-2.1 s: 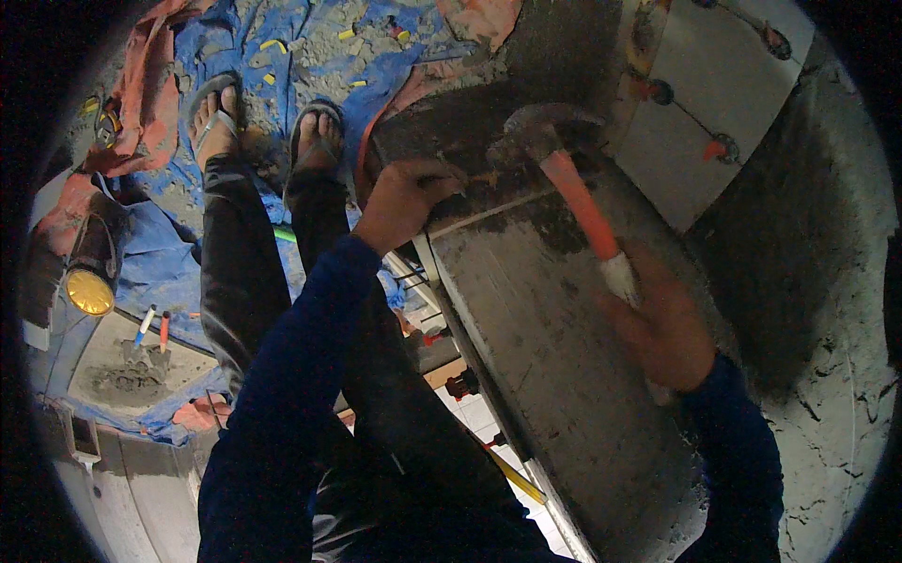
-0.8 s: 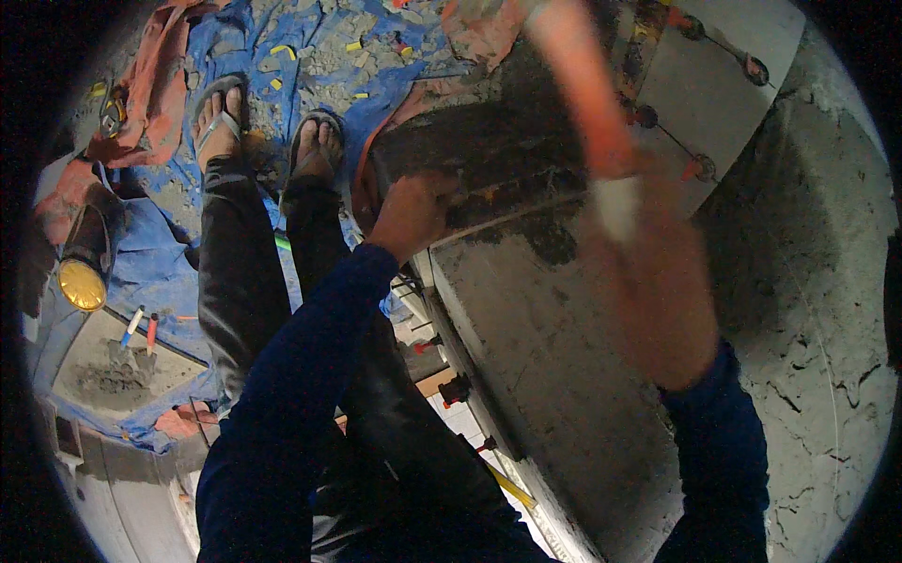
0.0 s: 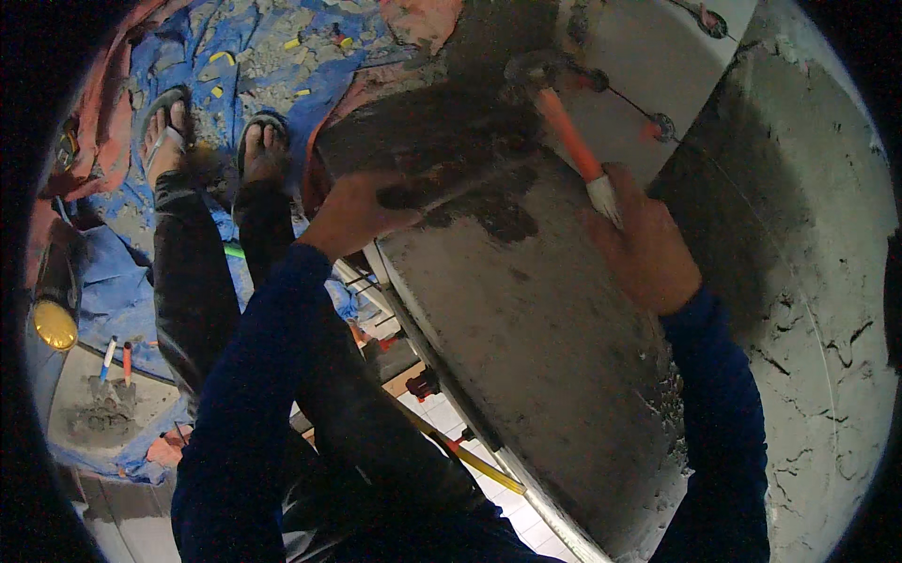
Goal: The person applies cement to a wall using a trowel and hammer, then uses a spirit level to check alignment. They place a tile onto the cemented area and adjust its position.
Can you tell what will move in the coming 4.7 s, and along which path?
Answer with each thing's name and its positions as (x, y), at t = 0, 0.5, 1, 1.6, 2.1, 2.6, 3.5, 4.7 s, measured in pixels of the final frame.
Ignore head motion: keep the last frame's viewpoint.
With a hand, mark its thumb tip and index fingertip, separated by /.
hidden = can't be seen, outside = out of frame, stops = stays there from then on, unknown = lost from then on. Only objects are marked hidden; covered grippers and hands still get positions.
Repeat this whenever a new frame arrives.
claw hammer with orange and white handle: (585, 162) (536, 214) (537, 216) (539, 213) (535, 208) (569, 102) (503, 202) (509, 180)
left hand: (414, 217)/(405, 184) (414, 209)/(405, 190) (408, 215)/(396, 196) (403, 224)/(394, 200) (405, 224)/(397, 188) (405, 228)/(396, 185) (410, 225)/(411, 185) (398, 226)/(381, 192)
right hand: (589, 220)/(601, 176) (542, 260)/(548, 215) (551, 265)/(554, 217) (557, 262)/(561, 213) (558, 259)/(557, 209) (541, 209)/(556, 141) (521, 252)/(524, 210) (528, 229)/(530, 187)

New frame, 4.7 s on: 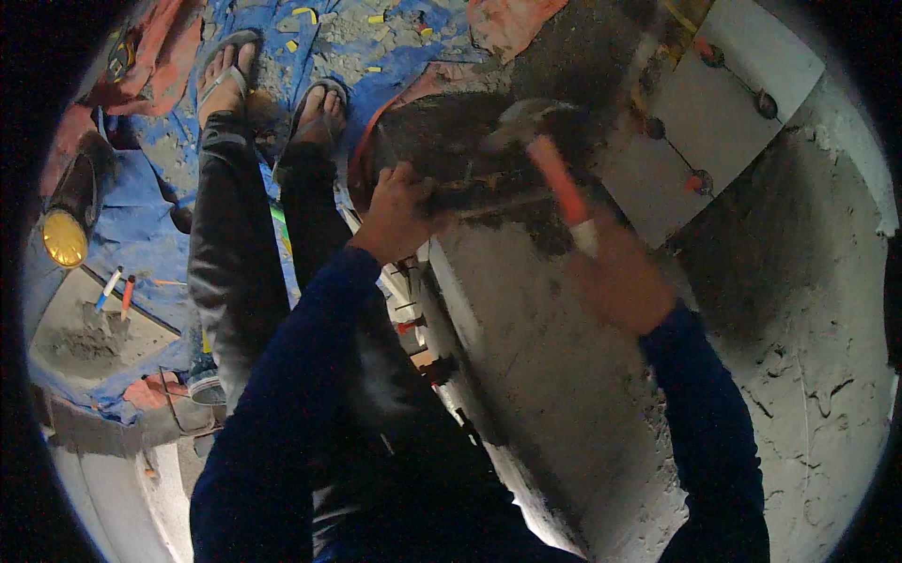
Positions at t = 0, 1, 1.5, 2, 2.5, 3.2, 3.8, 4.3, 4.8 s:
claw hammer with orange and white handle: (569, 200) (606, 181) (650, 173) (745, 162) (603, 245) (608, 211) (599, 214) (600, 215) (621, 202)
left hand: (446, 218)/(435, 182) (451, 217)/(436, 181) (452, 217)/(437, 180) (449, 217)/(436, 180) (448, 195)/(439, 170) (430, 216)/(433, 183) (449, 190)/(447, 169) (458, 198)/(459, 160) (446, 218)/(444, 187)
right hand: (578, 246)/(586, 211) (600, 240)/(614, 207) (628, 246)/(640, 212) (664, 225)/(675, 186) (597, 306)/(612, 267) (609, 245)/(619, 216) (601, 249)/(604, 224) (599, 251)/(604, 217) (611, 248)/(622, 213)

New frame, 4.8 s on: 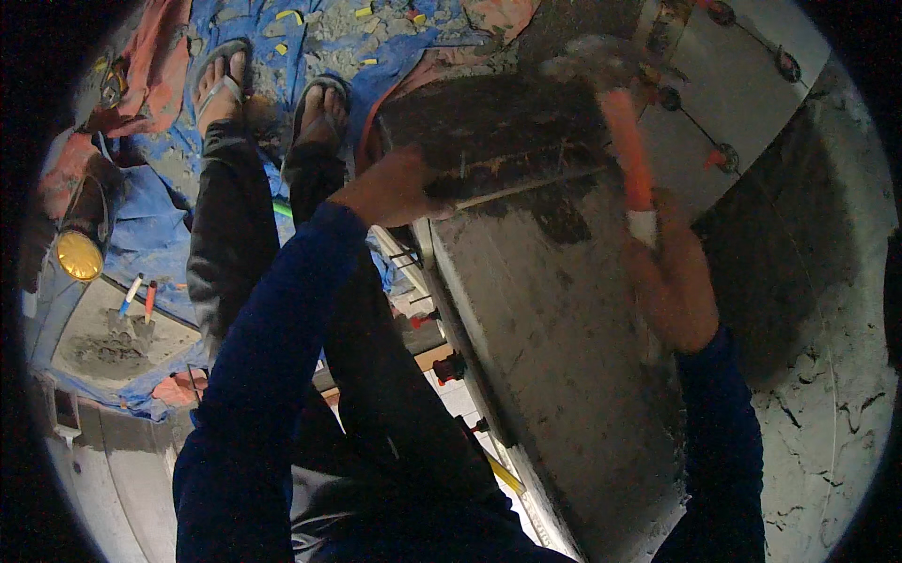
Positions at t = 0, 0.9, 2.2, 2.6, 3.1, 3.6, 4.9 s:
claw hammer with orange and white handle: (636, 183) (598, 164) (587, 176) (672, 227) (651, 235) (647, 162) (646, 147)
left hand: (450, 209)/(448, 176) (456, 206)/(454, 170) (452, 213)/(458, 173) (455, 193)/(452, 159) (522, 184)/(517, 156) (528, 187)/(525, 156) (534, 189)/(512, 159)
right hand: (625, 235)/(637, 195) (591, 214)/(612, 171) (614, 203)/(630, 151) (656, 263)/(680, 240) (649, 288)/(664, 245) (655, 225)/(664, 164) (653, 212)/(666, 159)

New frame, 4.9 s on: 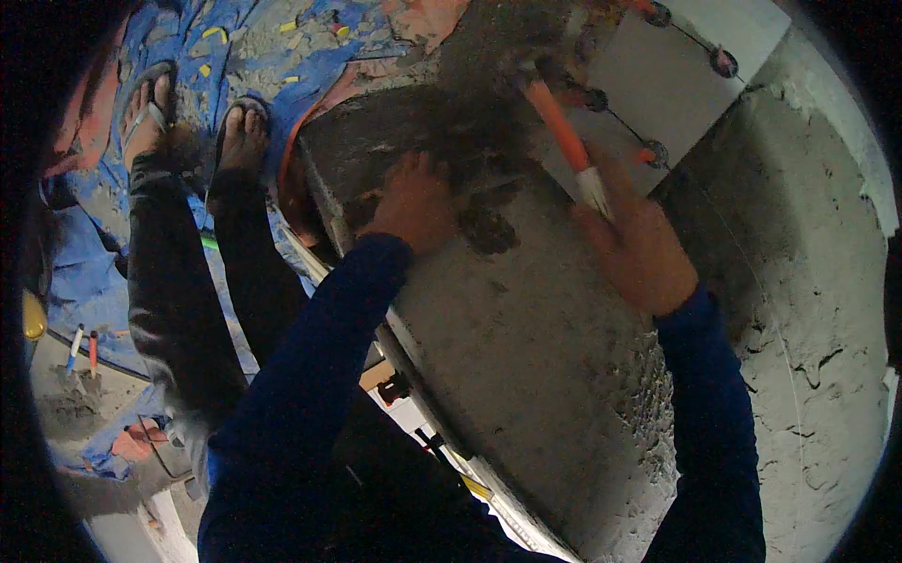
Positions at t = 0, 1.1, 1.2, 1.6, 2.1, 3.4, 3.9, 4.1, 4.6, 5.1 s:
claw hammer with orange and white handle: (572, 149) (745, 59) (568, 131) (627, 73) (708, 39) (552, 201) (505, 152) (493, 195) (570, 172) (245, 76)
left hand: (459, 199)/(435, 171) (463, 196)/(438, 172) (463, 198)/(440, 173) (462, 194)/(438, 171) (463, 206)/(438, 179) (381, 222)/(378, 192) (372, 227)/(370, 193) (369, 230)/(365, 197) (371, 228)/(367, 195) (205, 197)/(215, 176)
right hand: (582, 214)/(593, 159) (646, 155)/(681, 116) (590, 184)/(606, 133) (620, 162)/(642, 123) (653, 127)/(686, 89) (558, 254)/(568, 216) (503, 211)/(516, 171) (497, 236)/(506, 199) (552, 234)/(568, 172) (218, 131)/(255, 104)

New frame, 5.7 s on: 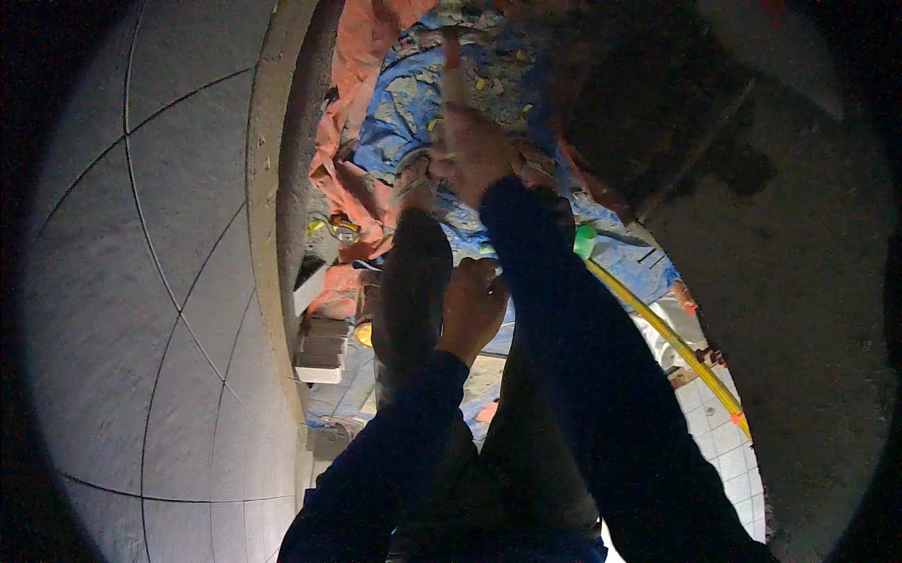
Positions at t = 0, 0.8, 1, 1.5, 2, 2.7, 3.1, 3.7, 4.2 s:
claw hammer with orange and white handle: (452, 73) hidden hidden hidden (358, 170) stops
long yellow spirit level: (679, 346) (679, 346) (679, 346) (679, 346) (679, 346) (639, 437) (631, 305) (594, 272) (584, 261)
left hand: (508, 286)/(500, 274) (450, 238)/(446, 213) (498, 220)/(509, 189) (543, 349)/(553, 330) (522, 400)/(533, 384) (568, 430)/(604, 427) (714, 314)/(747, 236) (709, 183)/(708, 146) (704, 168)/(699, 154)
right hand: (433, 122)/(435, 120) (514, 245)/(509, 229) (512, 257)/(509, 248) (535, 298)/(549, 280) (646, 308)/(665, 326) (605, 377)/(618, 389) (511, 388)/(562, 399) (509, 347)/(547, 349) (516, 339)/(553, 338)

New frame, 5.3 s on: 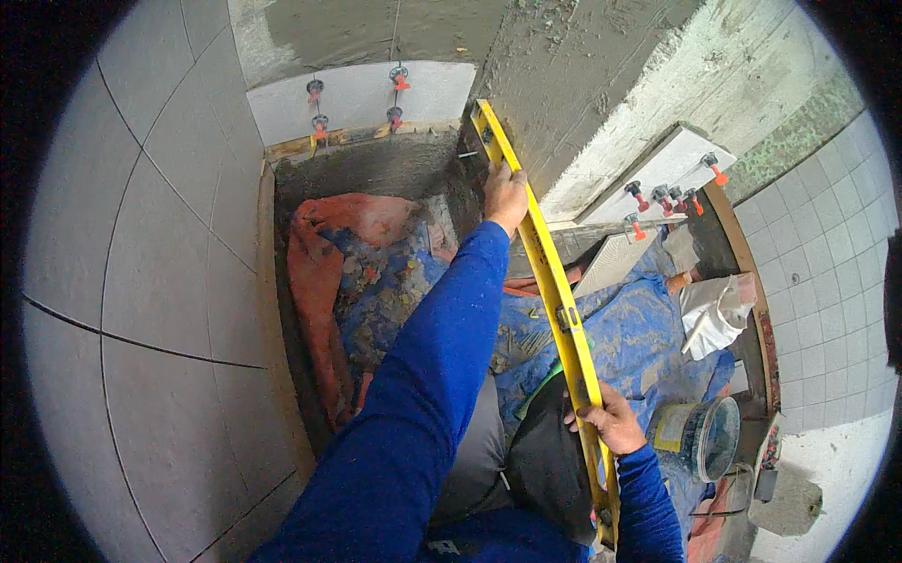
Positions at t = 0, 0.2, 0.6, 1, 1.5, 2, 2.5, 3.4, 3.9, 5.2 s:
long yellow spirit level: (567, 318) (560, 314) (560, 315) (547, 311) (541, 320) (552, 323) (558, 320) (557, 321) (555, 323) (550, 323)
left hand: (521, 170)/(507, 161) (516, 176)/(509, 178) (516, 179)/(511, 184) (500, 172)/(496, 178) (494, 173)/(495, 181) (498, 181)/(496, 186) (497, 181)/(500, 185) (497, 182)/(502, 182) (498, 179)/(497, 184) (491, 179)/(494, 183)
right hand: (581, 413)/(571, 388) (577, 410)/(569, 389) (573, 411)/(567, 386) (576, 426)/(574, 407) (579, 462)/(585, 414) (577, 450)/(592, 401) (569, 440)/(578, 396) (576, 436)/(582, 394) (574, 438)/(577, 398) (568, 441)/(580, 394)

